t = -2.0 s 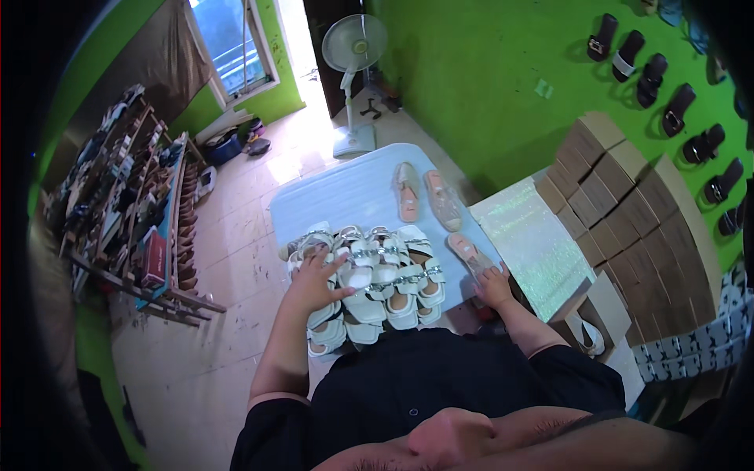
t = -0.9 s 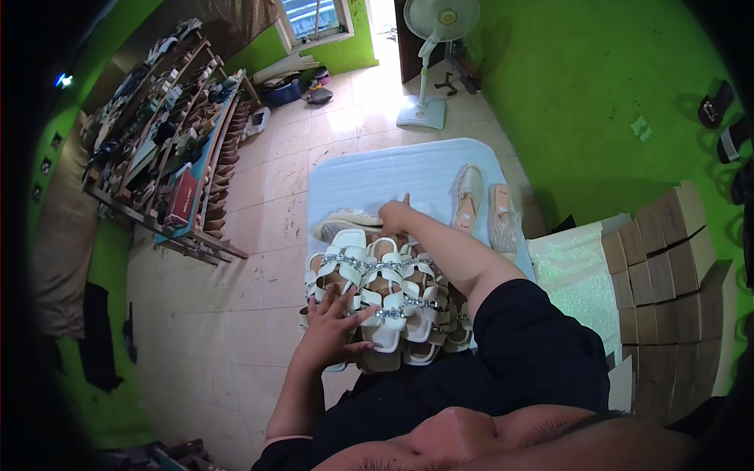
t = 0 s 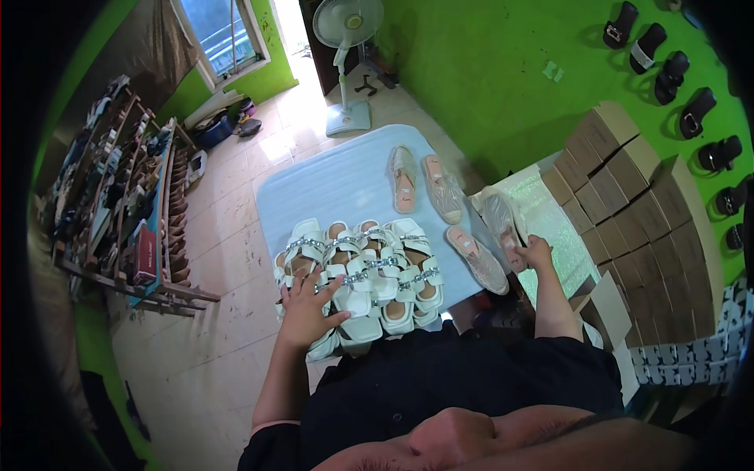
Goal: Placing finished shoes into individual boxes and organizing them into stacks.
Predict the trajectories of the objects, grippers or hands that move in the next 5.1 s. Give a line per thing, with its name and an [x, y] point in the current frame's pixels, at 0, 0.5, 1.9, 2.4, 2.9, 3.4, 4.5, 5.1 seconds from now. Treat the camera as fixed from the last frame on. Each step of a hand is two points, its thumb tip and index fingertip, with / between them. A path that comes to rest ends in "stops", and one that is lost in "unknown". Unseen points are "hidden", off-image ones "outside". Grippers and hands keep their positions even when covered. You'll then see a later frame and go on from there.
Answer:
white heeled shoe with black sole: [518, 224] [525, 234] [525, 234] [525, 234] [525, 234] [525, 234] [525, 234] [535, 229]
pile of white chain sandals: [359, 280] [359, 280] [350, 287] [355, 290] [353, 291] [352, 294] [380, 290] [380, 290]
left hand: [346, 318]/[340, 280] [350, 315]/[342, 278] [328, 320]/[298, 292] [323, 326]/[310, 302] [319, 312]/[308, 295] [319, 315]/[305, 282] [477, 298]/[468, 268] [471, 275]/[467, 250]
right hand: [513, 250]/[524, 245] [438, 237]/[450, 214] [368, 269]/[380, 241] [372, 296]/[376, 262] [378, 292]/[383, 265] [381, 286]/[382, 264] [504, 266]/[515, 250] [513, 266]/[517, 259]

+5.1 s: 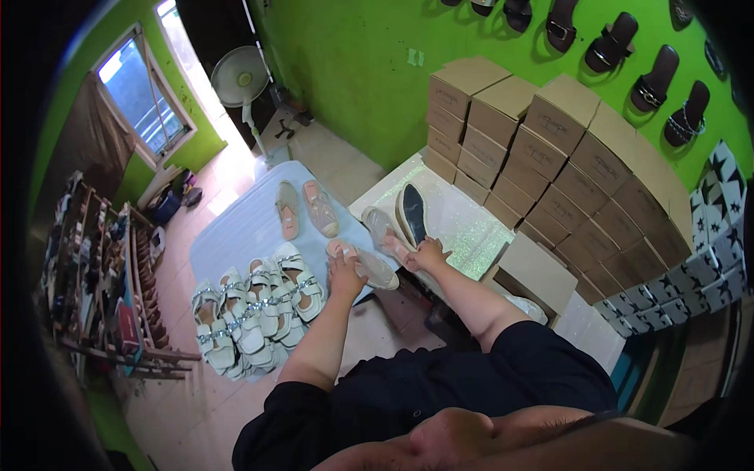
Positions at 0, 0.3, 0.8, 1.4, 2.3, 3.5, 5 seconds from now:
white heeled shoe with black sole: [412, 217] [414, 218] [449, 203] [446, 225] [557, 300] [509, 304] [515, 308]
white heeled shoe: [527, 309] [527, 309] [527, 309] [527, 309] [516, 312] [505, 320] [506, 320]
left hand: [366, 279]/[356, 257] [368, 288]/[350, 260] [370, 309]/[361, 281] [380, 311]/[378, 287] [495, 308]/[495, 290] [488, 313]/[495, 308] [481, 320]/[500, 277]
right hand: [410, 260]/[417, 252] [419, 244]/[431, 243] [450, 236]/[457, 229] [462, 255]/[480, 237] [557, 337]/[569, 323] [516, 322]/[514, 312] [571, 296]/[554, 293]

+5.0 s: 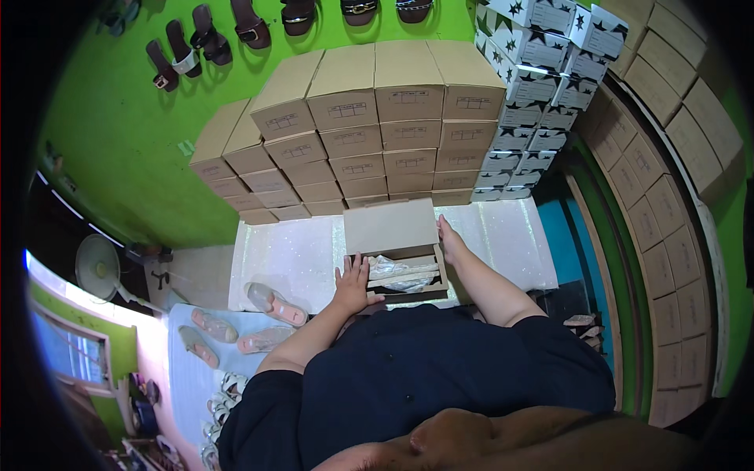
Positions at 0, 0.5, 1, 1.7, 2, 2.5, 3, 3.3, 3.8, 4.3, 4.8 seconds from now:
brown cardboard shoebox: [396, 259] [393, 264] [391, 263] [388, 264] [383, 261] [358, 253] [376, 268] [438, 276] [561, 307] [545, 349] [487, 447]
left hand: [383, 300]/[365, 257] [359, 277]/[317, 252] [390, 285]/[383, 257] [382, 285]/[372, 253] [371, 285]/[362, 251] [345, 268]/[335, 242] [371, 289]/[366, 244] [398, 292]/[405, 242] [506, 310]/[532, 257] [487, 346]/[513, 299] [431, 426]/[452, 399]
right hand: [439, 216]/[427, 224] [445, 241]/[434, 234] [442, 248]/[433, 240] [442, 271]/[445, 248] [434, 275]/[426, 244] [394, 277]/[386, 235] [410, 290]/[405, 238] [467, 297]/[480, 240] [564, 332]/[596, 286] [552, 363]/[585, 323] [511, 443]/[539, 418]

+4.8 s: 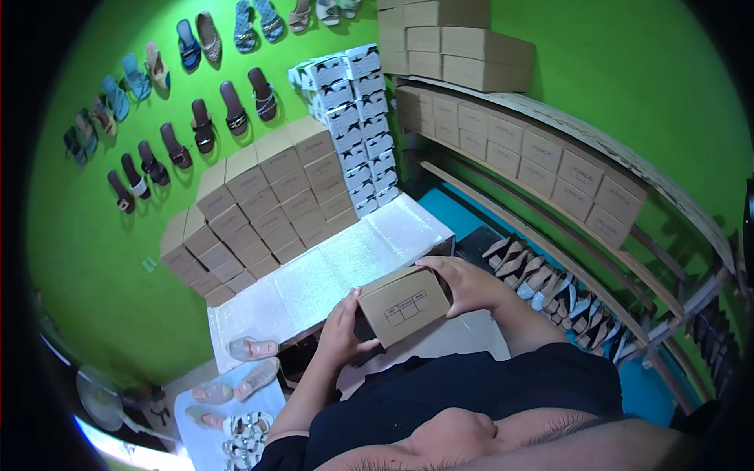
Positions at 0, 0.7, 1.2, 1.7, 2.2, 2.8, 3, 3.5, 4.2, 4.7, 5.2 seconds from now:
brown cardboard shoebox: [403, 305] [644, 276] [652, 246] [642, 236] [646, 240] [646, 240] [646, 240] hidden hidden hidden hidden
left hand: [378, 340]/[358, 288] [481, 316]/[499, 276] [545, 307]/[564, 275] [532, 315]/[548, 284] [500, 317]/[511, 285] [363, 329]/[358, 297] [329, 330]/[321, 299] [301, 324]/[290, 296] [272, 262]/[246, 240] [218, 231]/[203, 207] [204, 222]/[194, 193]
right hand: [443, 312]/[422, 262] [658, 313]/[676, 256] [651, 285]/[667, 255] [634, 274]/[652, 248] [601, 264]/[621, 245] [451, 279]/[450, 263] [404, 283]/[403, 269] [372, 267]/[369, 256] [351, 224]/[349, 216] [346, 231]/[346, 223] [352, 235]/[352, 227]

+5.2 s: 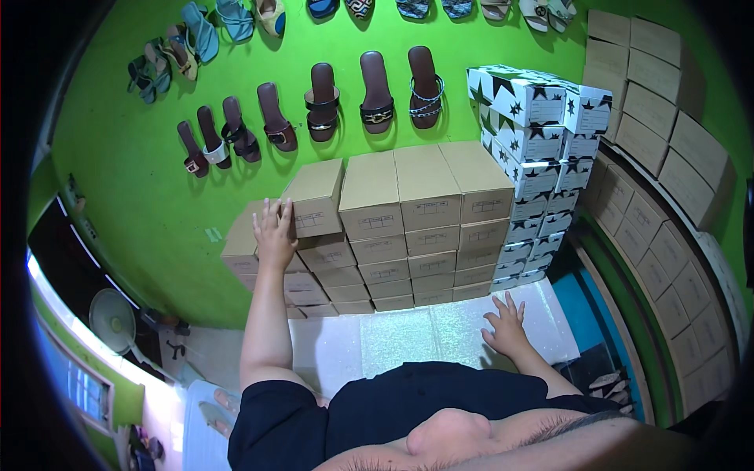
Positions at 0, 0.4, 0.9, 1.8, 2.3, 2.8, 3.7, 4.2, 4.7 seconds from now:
brown cardboard shoebox: [313, 200] [269, 237] [317, 327] [401, 343] stops
left hand: [294, 240]/[290, 201] [272, 290]/[255, 251] [334, 370]/[315, 341] [375, 365]/[348, 355] [395, 364]/[386, 334] [390, 349]/[384, 337] [366, 367]/[365, 340] [374, 375]/[361, 346] unknown
right hand: [484, 333]/[487, 321] [482, 334]/[484, 322] [461, 340]/[458, 329] [461, 367]/[457, 351] [431, 375]/[417, 363] [431, 374]/[420, 366] [450, 340]/[444, 323] [447, 358]/[448, 331] [447, 370]/[448, 332]

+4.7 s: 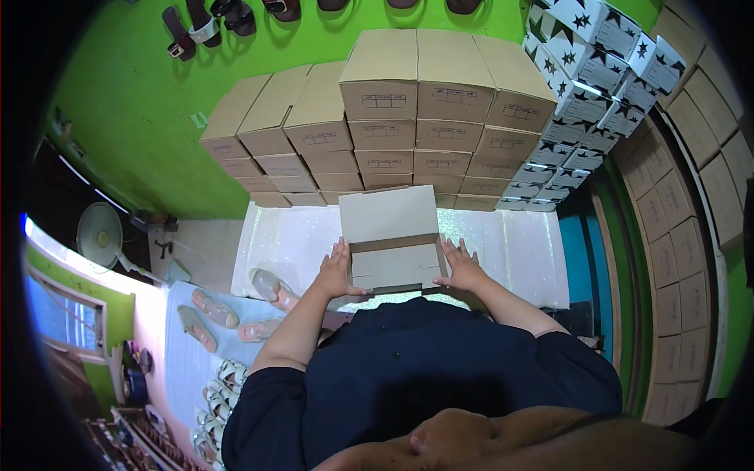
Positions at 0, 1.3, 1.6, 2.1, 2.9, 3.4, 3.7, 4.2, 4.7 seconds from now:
beige mule in plastic wrap: [258, 331] [272, 330] [270, 329] [269, 316] [296, 274] [297, 278] [296, 277] [297, 278] [298, 284]
beige mule in plastic wrap: [275, 290] [267, 291] [267, 290] [271, 272] [310, 232] [325, 234] [323, 235] [309, 245] [299, 250]
right hand: [435, 285]/[444, 242] [311, 317]/[304, 299] [305, 319]/[297, 289] [312, 287]/[298, 258] [362, 266]/[364, 222] [377, 266]/[380, 223] [376, 267]/[378, 223] [370, 271]/[367, 229] [362, 273]/[357, 232]

